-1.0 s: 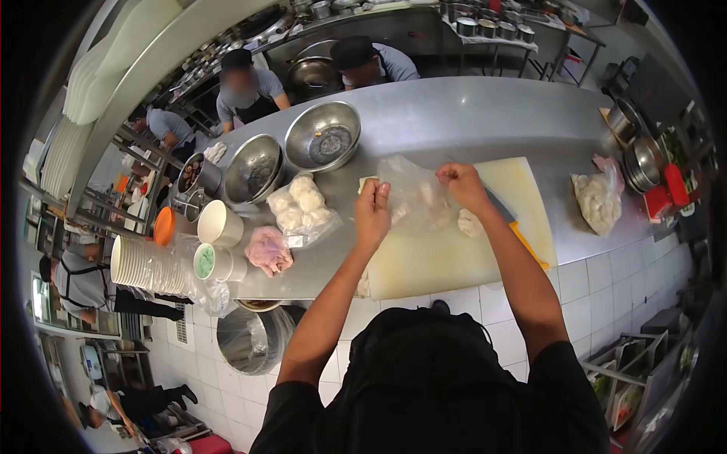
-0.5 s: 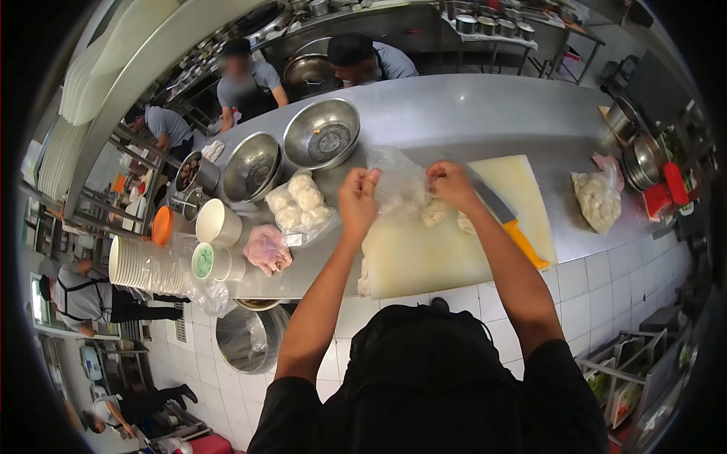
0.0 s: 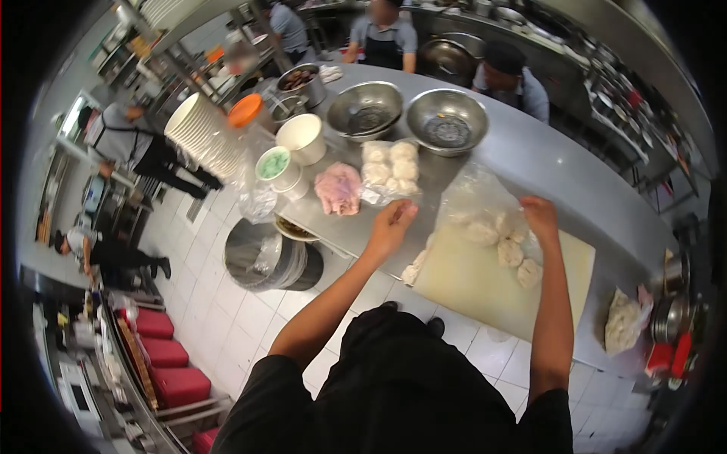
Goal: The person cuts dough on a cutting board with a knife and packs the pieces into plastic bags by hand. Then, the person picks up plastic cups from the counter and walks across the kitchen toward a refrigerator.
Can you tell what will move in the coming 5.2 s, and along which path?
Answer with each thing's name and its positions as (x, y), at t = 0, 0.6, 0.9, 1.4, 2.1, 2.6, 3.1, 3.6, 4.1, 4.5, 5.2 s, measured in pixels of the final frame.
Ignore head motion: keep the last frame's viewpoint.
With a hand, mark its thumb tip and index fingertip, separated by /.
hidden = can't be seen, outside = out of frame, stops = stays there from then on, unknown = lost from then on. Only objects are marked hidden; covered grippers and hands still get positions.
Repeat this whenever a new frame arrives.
stacked white cups with green contents: (279, 171) (279, 171) (278, 171) (290, 221) (437, 318) (449, 343) outside outside hidden hidden hidden
left hand: (411, 208)/(408, 203) (247, 168)/(263, 163) (256, 167)/(276, 163) (254, 210)/(290, 202) (269, 167)/(261, 162) (275, 142)/(264, 139) outside/(527, 421) unknown
right hand: (527, 207)/(523, 198) (284, 205)/(307, 160) (269, 189)/(283, 158) (287, 243)/(318, 211) (388, 321)/(424, 312) (400, 331)/(437, 329) outside outside unknown

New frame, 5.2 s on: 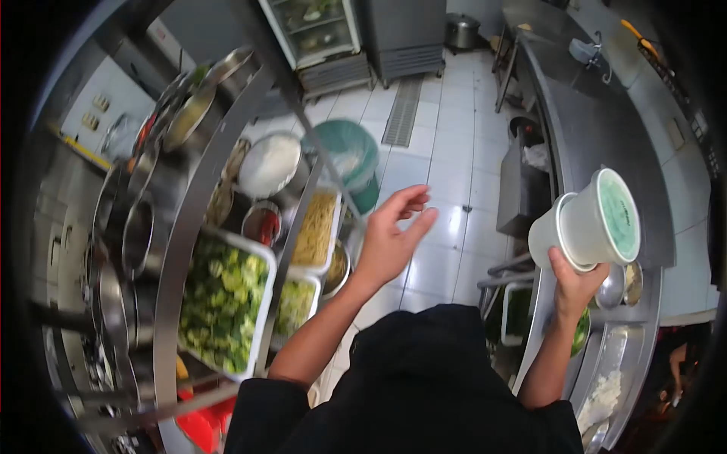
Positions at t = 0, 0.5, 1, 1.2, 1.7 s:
stacked white cups with green contents: (587, 226) (522, 46) outside outside outside
left hand: (428, 217)/(423, 193) (375, 112)/(367, 110) (351, 43)/(347, 43) (373, 0)/outside outside
right hand: (553, 251)/(586, 225) (508, 59)/(521, 51) (443, 3)/outside outside outside

